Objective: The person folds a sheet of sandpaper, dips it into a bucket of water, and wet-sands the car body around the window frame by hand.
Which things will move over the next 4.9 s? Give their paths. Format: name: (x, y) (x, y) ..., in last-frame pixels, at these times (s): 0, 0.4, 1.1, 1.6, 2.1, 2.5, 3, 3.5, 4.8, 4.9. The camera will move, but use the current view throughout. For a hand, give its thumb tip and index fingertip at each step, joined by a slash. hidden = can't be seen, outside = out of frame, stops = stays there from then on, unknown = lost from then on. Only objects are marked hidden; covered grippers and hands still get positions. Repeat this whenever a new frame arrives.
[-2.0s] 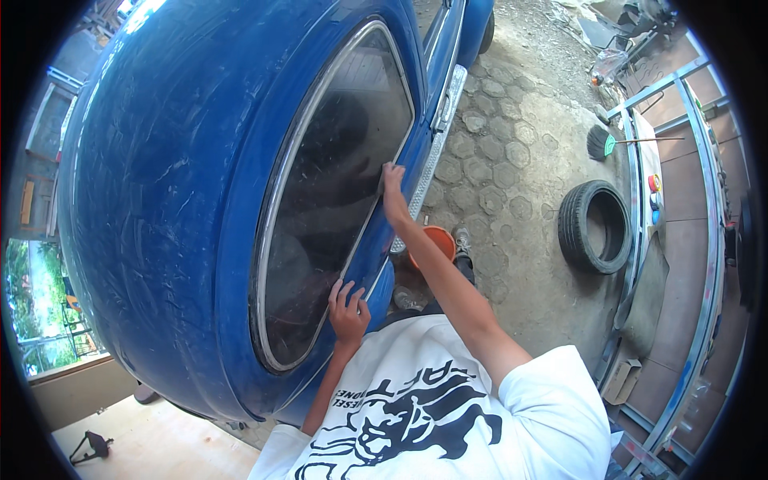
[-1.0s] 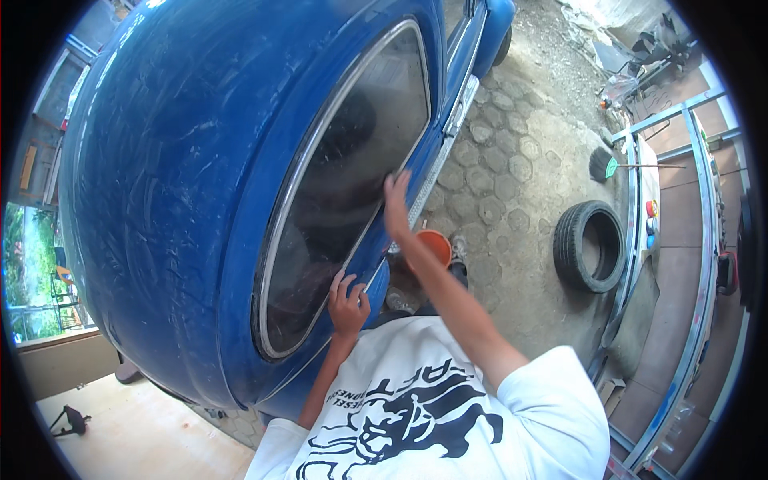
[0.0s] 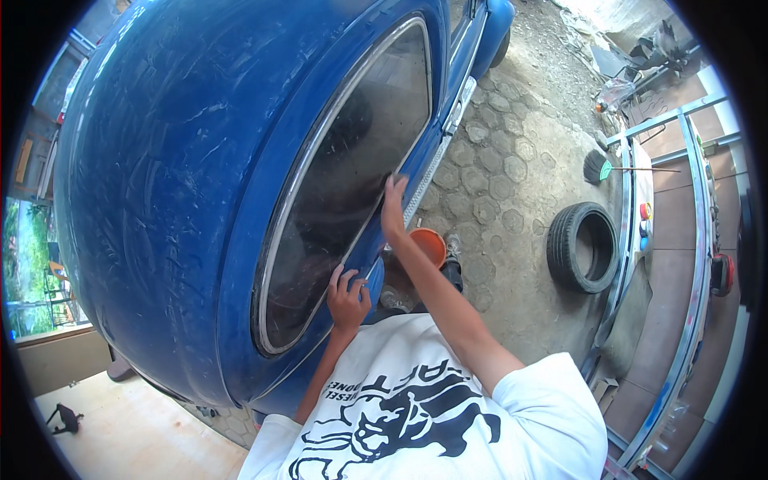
gray sandpaper sheet: (398, 180) (385, 198) (373, 221) (385, 203) (375, 217) (382, 215) (386, 205) (375, 220) (391, 178) (382, 205)
left hand: (360, 285)/(362, 283) (358, 288)/(361, 286) (357, 287)/(360, 286) (362, 286)/(363, 284) (361, 287)/(363, 286) (365, 285)/(367, 283) (365, 285)/(366, 282) (363, 273)/(368, 255) (370, 273)/(372, 260) (369, 274)/(372, 260)
right hand: (385, 186)/(400, 180) (371, 203)/(388, 195) (363, 231)/(375, 221) (368, 207)/(390, 201) (363, 232)/(381, 212) (366, 233)/(384, 214) (369, 221)/(384, 206) (370, 213)/(384, 206) (392, 177)/(404, 173) (379, 202)/(391, 190)

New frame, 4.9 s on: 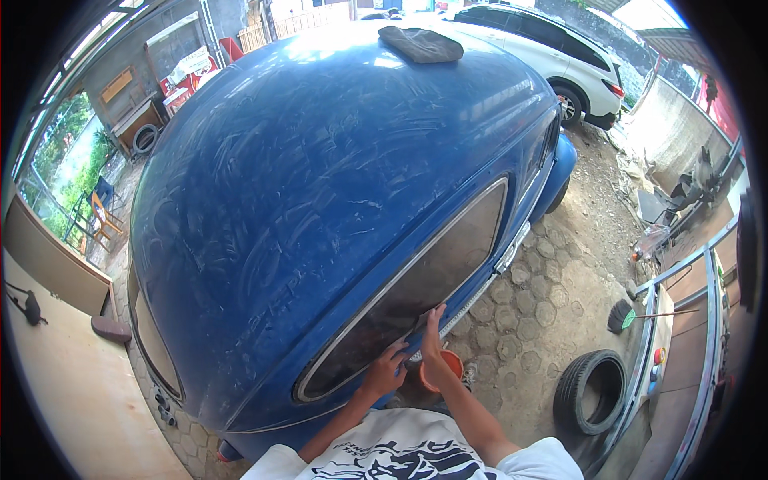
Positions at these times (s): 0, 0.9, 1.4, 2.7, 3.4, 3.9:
gray sandpaper sheet: (431, 314) (455, 286) (463, 284) (458, 292) (461, 285) (462, 280)
left hand: (403, 366)/(410, 356) (394, 359)/(401, 354) (400, 350)/(406, 344) (393, 354)/(396, 352) (399, 353)/(402, 349) (414, 349)/(417, 346)
right hand: (430, 311)/(441, 305) (446, 287)/(460, 284) (448, 289)/(466, 285) (451, 294)/(465, 293) unknown

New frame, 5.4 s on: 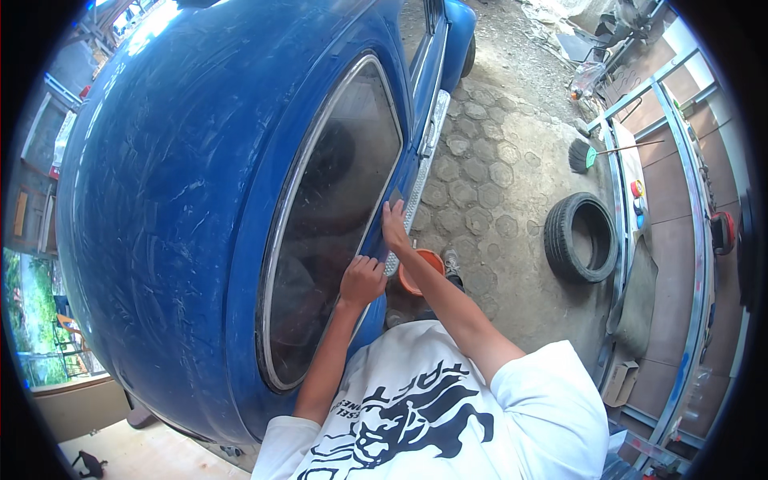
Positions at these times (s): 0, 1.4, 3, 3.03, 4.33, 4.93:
gray sandpaper sheet: (395, 199) (373, 220) (370, 236) (373, 230) (368, 238) (384, 199)
left hand: (382, 274)/(379, 271) (357, 305)/(362, 293) (360, 302)/(362, 295) stops
right hand: (380, 202)/(398, 198) (360, 236)/(378, 222) (364, 245)/(377, 229) (364, 245)/(377, 229) (364, 247)/(380, 231) (373, 216)/(391, 203)

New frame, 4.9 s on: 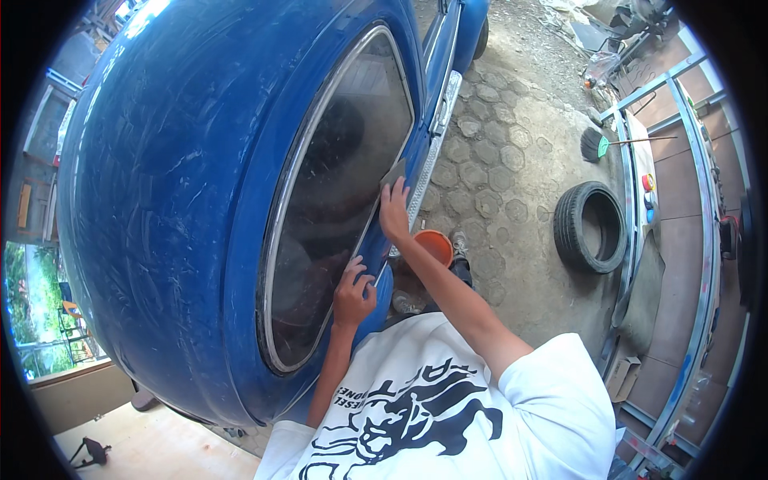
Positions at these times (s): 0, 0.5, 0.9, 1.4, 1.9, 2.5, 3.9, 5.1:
gray sandpaper sheet: (395, 176) (377, 233) (383, 241) (392, 239) (387, 235) hidden (377, 207) (417, 186)
left hand: (367, 285)/(370, 280) (365, 283)/(370, 279) (364, 279)/(371, 277) (363, 280)/(369, 279) (364, 292)/(369, 290) (362, 301)/(366, 299) (374, 325)/(376, 324) (388, 324)/(390, 324)
right hand: (384, 193)/(402, 181) (373, 248)/(387, 231) (384, 237)/(399, 235) (400, 237)/(401, 238) (385, 247)/(393, 229) unknown

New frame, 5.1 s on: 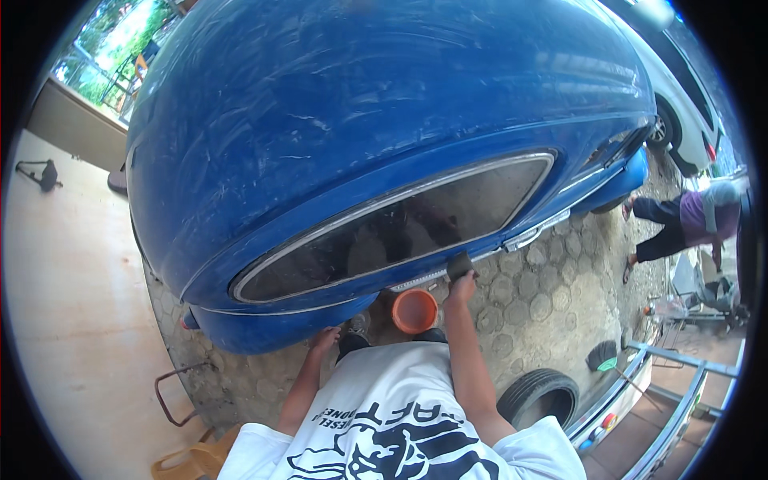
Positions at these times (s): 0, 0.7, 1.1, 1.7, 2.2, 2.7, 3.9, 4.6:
gray sandpaper sheet: (460, 266) (479, 275) (459, 258) (463, 245) (474, 248) (472, 243) (450, 248) (463, 250)
left hand: (339, 328)/(340, 330) (352, 345)/(354, 351) (363, 352)/(365, 358) (362, 352)/(365, 352) (358, 342)/(357, 345) (356, 356)/(358, 357) (375, 354)/(377, 353) (371, 356)/(373, 355)
right hand: (472, 266)/(465, 265) (487, 275)/(482, 269) (474, 244)/(460, 237) (484, 235)/(468, 227) (487, 234)/(472, 226) (485, 234)/(469, 231) (452, 241)/(446, 239) (467, 243)/(477, 236)

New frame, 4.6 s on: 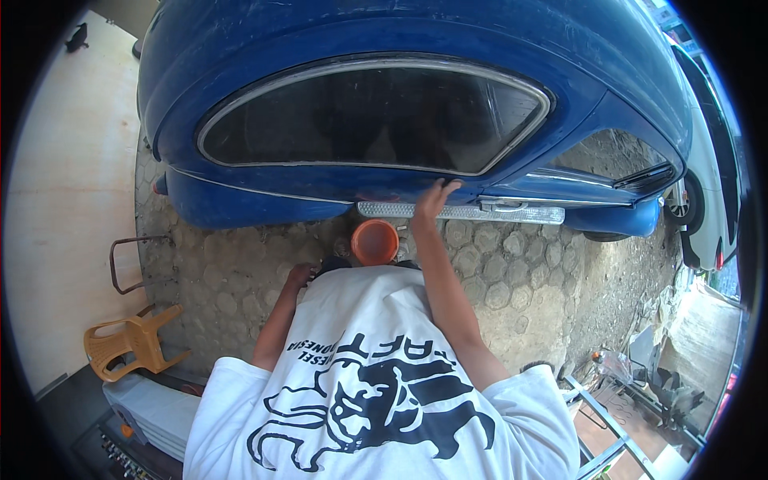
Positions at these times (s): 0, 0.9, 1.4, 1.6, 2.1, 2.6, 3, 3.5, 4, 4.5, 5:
gray sandpaper sheet: (437, 188) (385, 186) (407, 182) (421, 185) (408, 182) (422, 179) (414, 178) (374, 188) (336, 185) (312, 177) (344, 178)
left hand: (313, 265)/(316, 266) (309, 268)/(313, 270) (310, 271)/(314, 272) (310, 271)/(314, 269) (309, 276)/(313, 274) (310, 269)/(312, 272) (311, 274)/(314, 274) (315, 216)/(331, 220) (324, 179)/(331, 185) (321, 173)/(312, 173) (362, 175)/(341, 174)
right hand: (443, 182)/(457, 182) (399, 177)/(417, 180) (405, 173)/(420, 178) (424, 176)/(436, 183) (419, 175)/(427, 180) (412, 173)/(423, 178) (415, 175)/(425, 178) (375, 183)/(369, 181) (378, 198)/(371, 196) (446, 221)/(439, 216) (461, 227)/(455, 221)

